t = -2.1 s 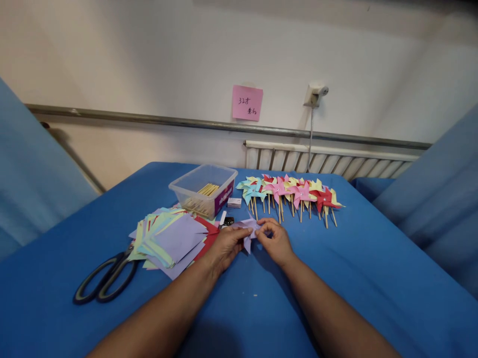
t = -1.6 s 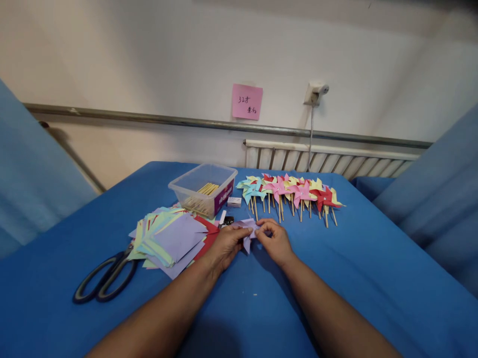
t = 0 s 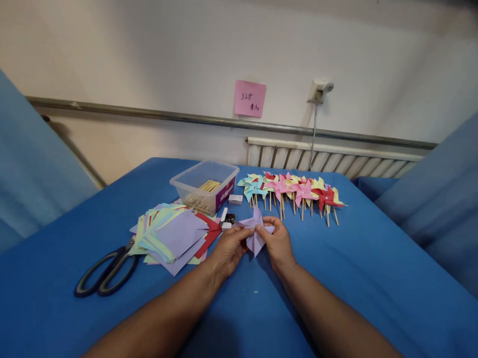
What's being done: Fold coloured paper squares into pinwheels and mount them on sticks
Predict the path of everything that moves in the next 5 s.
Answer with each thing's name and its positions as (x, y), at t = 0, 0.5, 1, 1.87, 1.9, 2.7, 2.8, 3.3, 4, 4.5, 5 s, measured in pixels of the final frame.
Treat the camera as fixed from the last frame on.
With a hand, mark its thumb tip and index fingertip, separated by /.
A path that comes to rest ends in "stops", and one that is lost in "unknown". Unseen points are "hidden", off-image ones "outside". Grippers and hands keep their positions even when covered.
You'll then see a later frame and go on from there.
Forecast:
purple paper pinwheel: (256, 230) (245, 223) (249, 225) (251, 226) (251, 226) (256, 235) (256, 236) (256, 233) (257, 233) (224, 204) (218, 204)
left hand: (257, 231)/(256, 226) (246, 223)/(246, 216) (251, 227)/(248, 225) (254, 229)/(252, 227) (254, 229)/(252, 227) (256, 237)/(250, 239) (257, 236)/(251, 239) (259, 234)/(253, 235) (258, 233)/(253, 235) (224, 206)/(220, 209) (217, 206)/(215, 209)
right hand: (257, 225)/(264, 220) (252, 241)/(248, 227) (255, 230)/(256, 235) (254, 231)/(257, 236) (254, 231)/(257, 236) (255, 230)/(259, 223) (255, 230)/(259, 223) (255, 228)/(260, 225) (256, 230)/(260, 225) (249, 228)/(248, 228) unknown

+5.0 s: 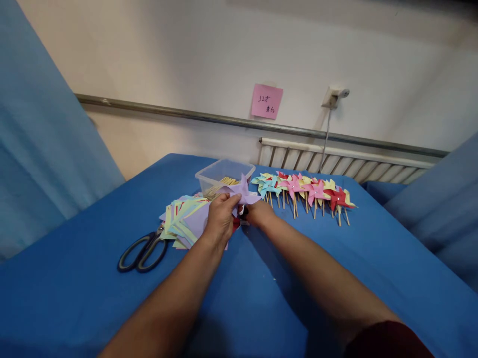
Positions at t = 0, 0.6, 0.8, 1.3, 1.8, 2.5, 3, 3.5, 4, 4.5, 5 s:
purple paper pinwheel: (243, 194) (244, 196) (244, 195) (254, 203) (261, 206) (264, 208) stops
left hand: (243, 196)/(240, 199) (245, 197)/(240, 201) (245, 197)/(241, 199) (255, 203)/(249, 208) (261, 206)/(254, 212) (263, 209)/(257, 213) stops

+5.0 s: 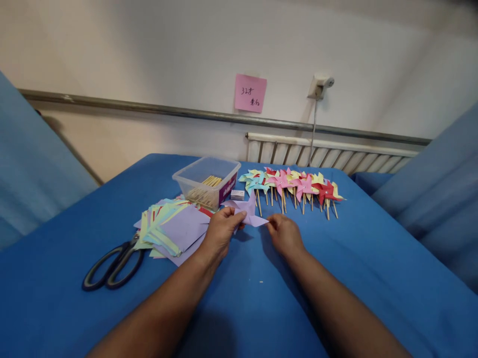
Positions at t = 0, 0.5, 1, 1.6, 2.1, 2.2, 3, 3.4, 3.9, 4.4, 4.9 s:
purple paper pinwheel: (249, 212) (257, 217) (258, 217) (258, 218) (257, 217) (256, 217) (258, 216) (258, 217) (259, 217) stops
left hand: (248, 212)/(242, 217) (260, 221)/(251, 227) (260, 222)/(254, 225) (258, 219)/(254, 224) (258, 220)/(253, 224) (258, 221)/(253, 225) (261, 221)/(255, 228) (258, 223)/(259, 221) (258, 224)/(259, 221) (258, 225)/(259, 223) (257, 227)/(257, 225)

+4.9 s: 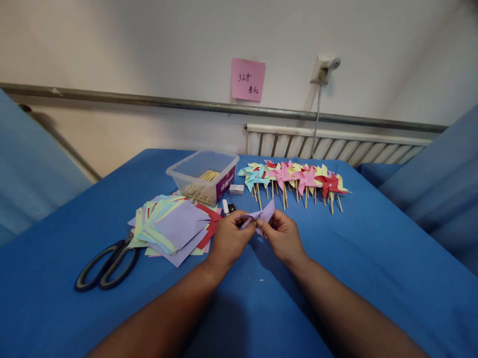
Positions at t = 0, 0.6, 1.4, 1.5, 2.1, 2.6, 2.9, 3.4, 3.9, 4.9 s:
right hand: (257, 222)/(259, 220) (259, 221)/(260, 221) (260, 220)/(259, 214) (260, 220)/(260, 213) (260, 220)/(259, 216) (259, 220)/(259, 217) (260, 220)/(259, 217) (260, 220)/(259, 216) (264, 214)/(264, 216) (260, 219)/(260, 218)

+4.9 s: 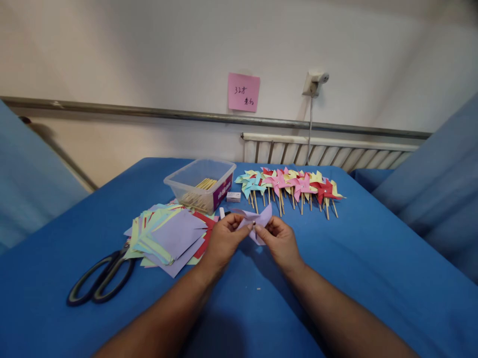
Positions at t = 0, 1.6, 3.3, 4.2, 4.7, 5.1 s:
purple paper pinwheel: (255, 223) (249, 229) (263, 248) (248, 224) (241, 217) (250, 222)
wooden stick: hidden hidden hidden (262, 237) (253, 240) (264, 253)
left hand: (255, 225)/(249, 222) (251, 226)/(249, 232) (261, 248)/(257, 249) (250, 222)/(243, 227) (243, 216)/(237, 221) (251, 222)/(244, 227)
right hand: (256, 226)/(257, 225) (264, 235)/(256, 223) (189, 178)/(193, 173) (259, 224)/(257, 229) (251, 235)/(251, 241) (252, 231)/(254, 240)

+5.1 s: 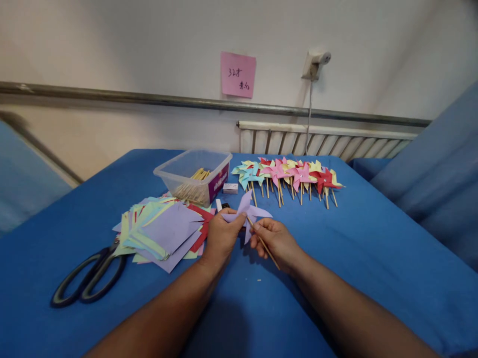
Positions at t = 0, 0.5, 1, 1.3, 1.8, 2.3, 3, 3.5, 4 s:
wooden stick: (264, 245) (260, 230) (257, 229) (259, 235) (262, 243) stops
right hand: (250, 222)/(252, 231) (258, 222)/(256, 227) (259, 228)/(252, 223) (259, 223)/(255, 216) (252, 221)/(251, 216) (253, 222)/(251, 216) stops

